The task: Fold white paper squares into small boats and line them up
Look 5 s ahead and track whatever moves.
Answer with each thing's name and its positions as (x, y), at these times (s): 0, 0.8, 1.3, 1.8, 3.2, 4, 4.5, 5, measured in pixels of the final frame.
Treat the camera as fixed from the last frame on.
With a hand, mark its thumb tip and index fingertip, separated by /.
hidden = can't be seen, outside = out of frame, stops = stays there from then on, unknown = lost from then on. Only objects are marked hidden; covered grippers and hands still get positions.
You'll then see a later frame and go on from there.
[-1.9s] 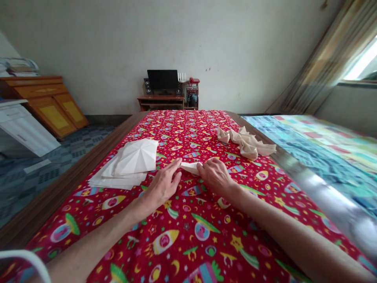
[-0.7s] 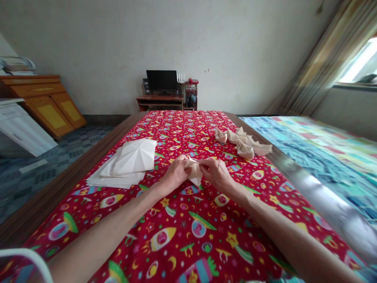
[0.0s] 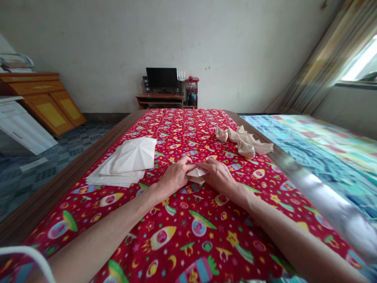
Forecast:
left hand: (192, 172)/(199, 170) (190, 178)/(197, 169) (194, 182)/(200, 178) (194, 184)/(197, 184) (192, 181)/(190, 183) (189, 178)/(186, 182) (189, 178)/(186, 176) (187, 184)/(197, 181)
right hand: (203, 173)/(198, 168) (206, 174)/(203, 175) (206, 177)/(202, 175) (205, 184)/(202, 183) (201, 178)/(200, 181) (199, 173)/(202, 176) (199, 173)/(204, 176) (198, 178)/(198, 179)

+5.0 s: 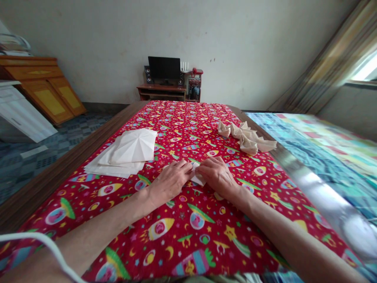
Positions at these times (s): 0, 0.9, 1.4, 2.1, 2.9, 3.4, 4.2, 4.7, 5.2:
folded white paper square: (197, 174) (198, 174) (198, 171) (196, 166) (193, 170) (194, 172) (192, 169) stops
left hand: (187, 178)/(197, 175) (177, 172)/(187, 174) (192, 166)/(187, 173) (189, 162)/(191, 149) (186, 175)/(188, 175) (188, 175)/(190, 172) (186, 180)/(187, 182) (185, 170)/(183, 174) (184, 170)/(181, 174)
right hand: (199, 172)/(198, 173) (217, 178)/(204, 177) (199, 176)/(199, 168) (203, 164)/(205, 169) (204, 177)/(193, 180) (208, 176)/(200, 180) (199, 186)/(194, 180) (196, 166)/(196, 169) (195, 166)/(198, 168)

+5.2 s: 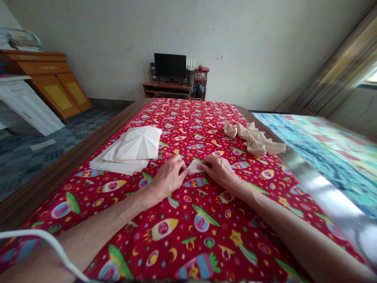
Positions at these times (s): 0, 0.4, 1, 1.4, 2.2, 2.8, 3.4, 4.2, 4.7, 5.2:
left hand: (188, 169)/(185, 173) (192, 171)/(199, 168) (185, 178)/(200, 170) (180, 180)/(196, 171) (184, 179)/(203, 170) (186, 171)/(192, 158) (191, 168)/(197, 161) (194, 168)/(200, 161) (199, 170)/(202, 159) (192, 169)/(197, 151)
right hand: (199, 166)/(203, 168) (199, 166)/(204, 168) (200, 169)/(200, 170) (210, 180)/(199, 173) (210, 177)/(205, 178) (205, 174)/(208, 177) (206, 169)/(205, 171) (210, 168)/(207, 170) (204, 166)/(205, 169) (204, 166)/(200, 167)

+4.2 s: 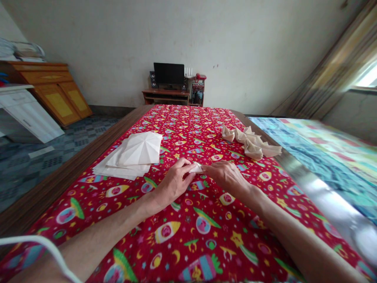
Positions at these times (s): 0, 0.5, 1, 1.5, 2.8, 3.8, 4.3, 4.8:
folded white paper square: (197, 168) (197, 167) (199, 172) (197, 176) stops
left hand: (195, 172)/(200, 165) (199, 173)/(202, 163) (192, 173)/(197, 155) (192, 172)/(197, 175) (184, 184)/(197, 180) (201, 170)/(199, 170) (196, 180)/(196, 180) (195, 177)/(191, 178)
right hand: (209, 172)/(207, 174) (204, 170)/(204, 172) (204, 169)/(200, 171) (206, 176)/(201, 173) (207, 181)/(201, 179) (200, 170)/(198, 173) (205, 179)/(202, 178) (206, 176)/(208, 180)

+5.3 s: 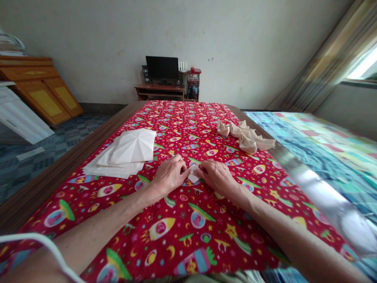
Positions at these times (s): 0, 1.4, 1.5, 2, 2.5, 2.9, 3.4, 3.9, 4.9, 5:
folded white paper square: (194, 174) (194, 163) (195, 161) (192, 162) (191, 163) stops
left hand: (192, 169)/(184, 174) (191, 162)/(190, 165) (195, 165)/(192, 167) (193, 165)/(193, 161) (187, 162)/(186, 166) (186, 164)/(186, 167) (187, 162)/(183, 164) (185, 162)/(180, 163) (191, 160)/(187, 162) (191, 159)/(187, 162)
right hand: (196, 170)/(203, 173) (198, 163)/(197, 154) (199, 164)/(196, 164) (197, 164)/(194, 165) (197, 163)/(196, 165) (197, 164)/(197, 166) (196, 163)/(199, 165) (195, 162)/(200, 165) (197, 167)/(198, 170) (196, 165)/(198, 165)

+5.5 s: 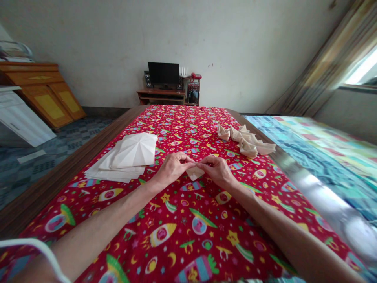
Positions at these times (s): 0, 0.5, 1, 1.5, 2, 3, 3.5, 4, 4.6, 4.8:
folded white paper square: (195, 171) (198, 164) (196, 159) (196, 166) (200, 166) (195, 165) (194, 160) (195, 168) (200, 171) (199, 172)
left hand: (195, 164)/(194, 164) (191, 155)/(190, 156) (179, 154)/(179, 157) (183, 163)/(191, 160) (190, 180)/(200, 167) (184, 165)/(187, 163) (188, 159)/(180, 148) (194, 164)/(195, 165) (196, 169)/(201, 161) (196, 171)/(205, 164)
right hand: (197, 163)/(198, 168) (203, 159)/(203, 164) (213, 154)/(213, 159) (211, 162)/(212, 164) (209, 165)/(203, 162) (205, 167)/(206, 160) (205, 167)/(205, 171) (200, 165)/(200, 163) (206, 168)/(209, 173) (205, 169)/(209, 174)

